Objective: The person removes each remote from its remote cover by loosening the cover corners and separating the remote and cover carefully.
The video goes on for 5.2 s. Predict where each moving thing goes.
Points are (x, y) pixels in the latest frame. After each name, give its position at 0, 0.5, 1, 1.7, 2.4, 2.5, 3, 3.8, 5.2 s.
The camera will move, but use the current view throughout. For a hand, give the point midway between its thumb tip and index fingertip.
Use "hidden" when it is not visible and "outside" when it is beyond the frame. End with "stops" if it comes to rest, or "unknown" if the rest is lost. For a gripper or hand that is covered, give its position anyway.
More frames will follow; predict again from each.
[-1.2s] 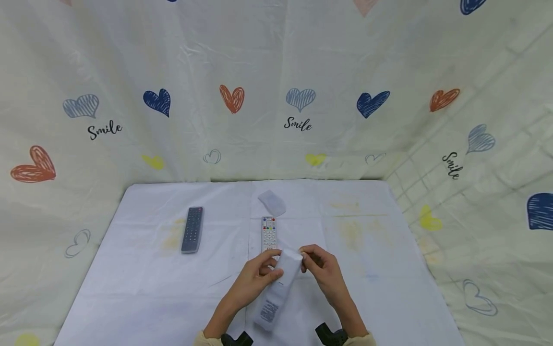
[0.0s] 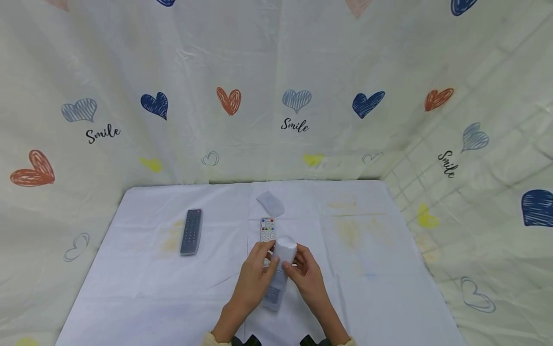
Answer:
white remote with label: (278, 275) (278, 283) (277, 285) (275, 287) (274, 287) (275, 287) (277, 282) (276, 282) (279, 288)
translucent silicone remote cover: (278, 276) (278, 284) (276, 286) (274, 288) (273, 288) (274, 288) (276, 283) (275, 283) (278, 290)
left hand: (287, 251) (284, 252) (279, 254) (273, 249) (272, 250) (272, 251) (276, 254) (277, 254) (278, 275)
right hand: (292, 254) (290, 258) (288, 261) (286, 263) (285, 265) (285, 266) (288, 267) (289, 270) (296, 282)

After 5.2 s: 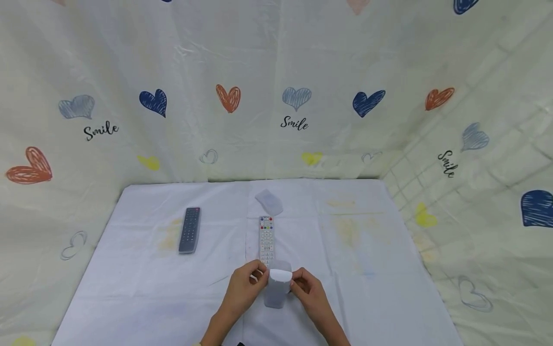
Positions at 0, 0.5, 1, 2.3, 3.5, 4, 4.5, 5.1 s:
translucent silicone remote cover: (276, 289) (276, 292) (276, 293) (275, 299) stops
left hand: (277, 274) (273, 281) (271, 286) (269, 296) (269, 298) (270, 296) (271, 293) (270, 299)
right hand: (295, 281) (293, 285) (294, 290) (293, 299) stops

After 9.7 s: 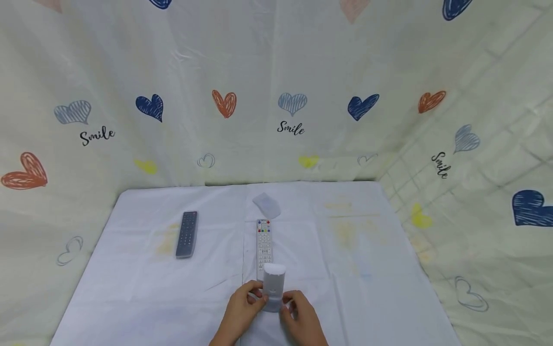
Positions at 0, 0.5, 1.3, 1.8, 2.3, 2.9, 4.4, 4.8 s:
white remote with label: (273, 285) (272, 295) (275, 292) (274, 289) (274, 293) (274, 290) (274, 297) (274, 296)
left hand: (275, 294) (271, 301) (269, 298) (272, 302) (270, 307) (268, 302) (269, 305) (267, 308)

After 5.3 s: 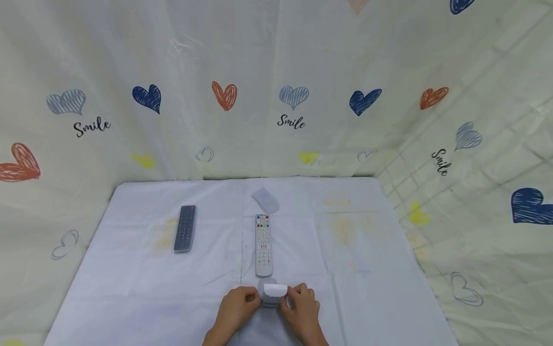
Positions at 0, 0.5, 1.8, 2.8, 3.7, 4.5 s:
white remote with label: (274, 294) (273, 292) (260, 262) (246, 241) (243, 241) (240, 246)
translucent silicone remote cover: (270, 301) (270, 301) (268, 295) (269, 266) (265, 268) (262, 272)
left hand: (265, 307) (265, 306) (271, 260) (256, 236) (250, 233) (250, 234)
right hand: (288, 301) (290, 303) (287, 287) (284, 266) (278, 271) (276, 272)

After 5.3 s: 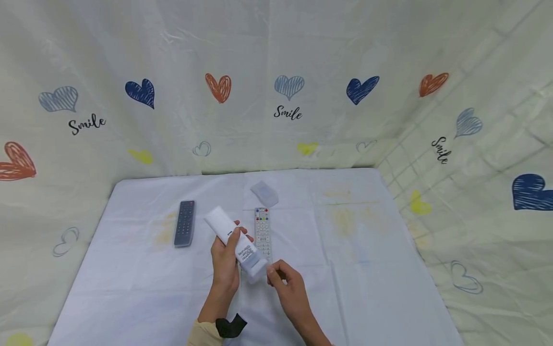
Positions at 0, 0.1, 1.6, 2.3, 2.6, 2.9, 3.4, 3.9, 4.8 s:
right hand: (274, 272) (274, 273) (261, 279) (264, 282) (267, 286) (267, 289) (268, 293) (269, 294) (274, 269)

